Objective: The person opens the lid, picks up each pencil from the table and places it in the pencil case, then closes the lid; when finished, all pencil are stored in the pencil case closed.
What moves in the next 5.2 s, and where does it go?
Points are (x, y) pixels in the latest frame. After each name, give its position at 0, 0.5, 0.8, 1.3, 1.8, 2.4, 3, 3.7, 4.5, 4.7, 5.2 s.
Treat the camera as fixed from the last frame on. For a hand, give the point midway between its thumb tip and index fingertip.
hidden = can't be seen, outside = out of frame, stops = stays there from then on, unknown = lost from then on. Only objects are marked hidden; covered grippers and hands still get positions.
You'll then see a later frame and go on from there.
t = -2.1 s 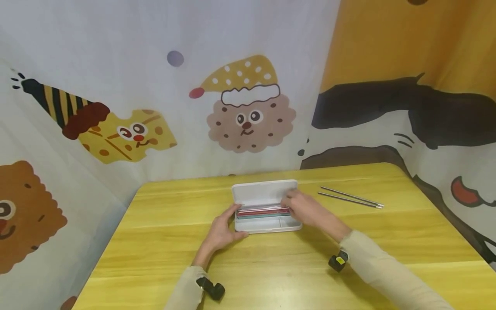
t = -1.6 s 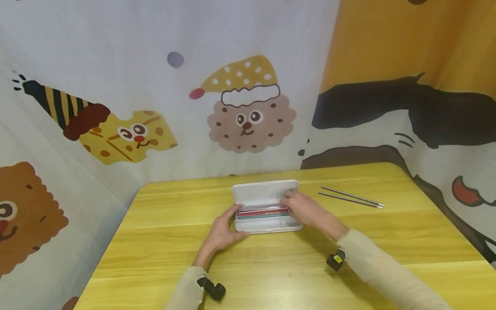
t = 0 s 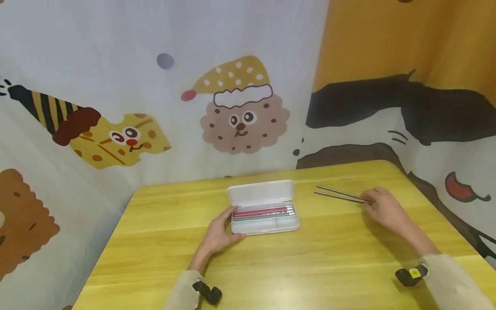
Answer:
dark blue pencil: (346, 199) (346, 199) (346, 199) (345, 198) (345, 199) (344, 199) (339, 200) (329, 203) (305, 206) (299, 206) (284, 205)
right hand: (365, 203) (368, 205) (365, 204) (362, 203) (361, 203) (360, 203) (355, 204) (347, 206) (323, 206) (317, 205) (303, 204)

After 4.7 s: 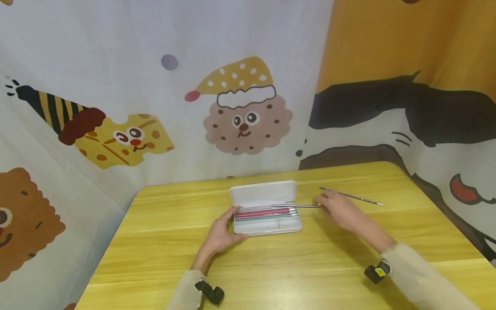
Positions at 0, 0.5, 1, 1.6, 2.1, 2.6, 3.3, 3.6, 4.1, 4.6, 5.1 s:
dark blue pencil: (301, 207) (286, 206) (271, 208) (267, 209) stops
right hand: (320, 206) (306, 205) (295, 207) (286, 207) (283, 208) (286, 205) (359, 199) (370, 200) (368, 201) stops

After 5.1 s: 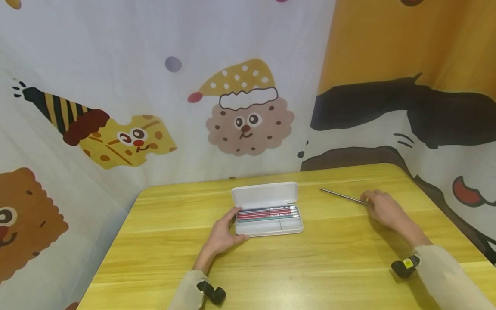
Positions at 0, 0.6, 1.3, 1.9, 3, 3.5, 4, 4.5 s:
dark blue pencil: (351, 199) (343, 201) (333, 206) (314, 209) (274, 208) (268, 208) stops
right hand: (367, 204) (363, 206) (352, 210) (333, 211) (300, 209) (291, 209) (285, 211) (285, 206)

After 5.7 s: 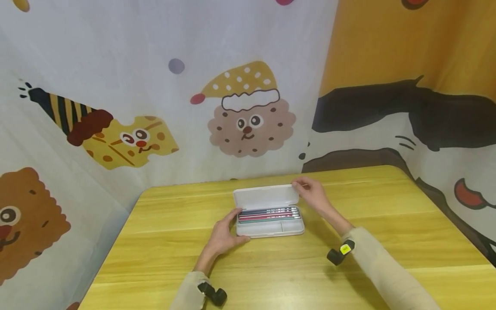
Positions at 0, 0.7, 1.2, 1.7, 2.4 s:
left hand: (247, 224) (244, 223) (235, 213) (239, 210) (242, 220)
right hand: (295, 184) (296, 193) (297, 201) (298, 209) (299, 217)

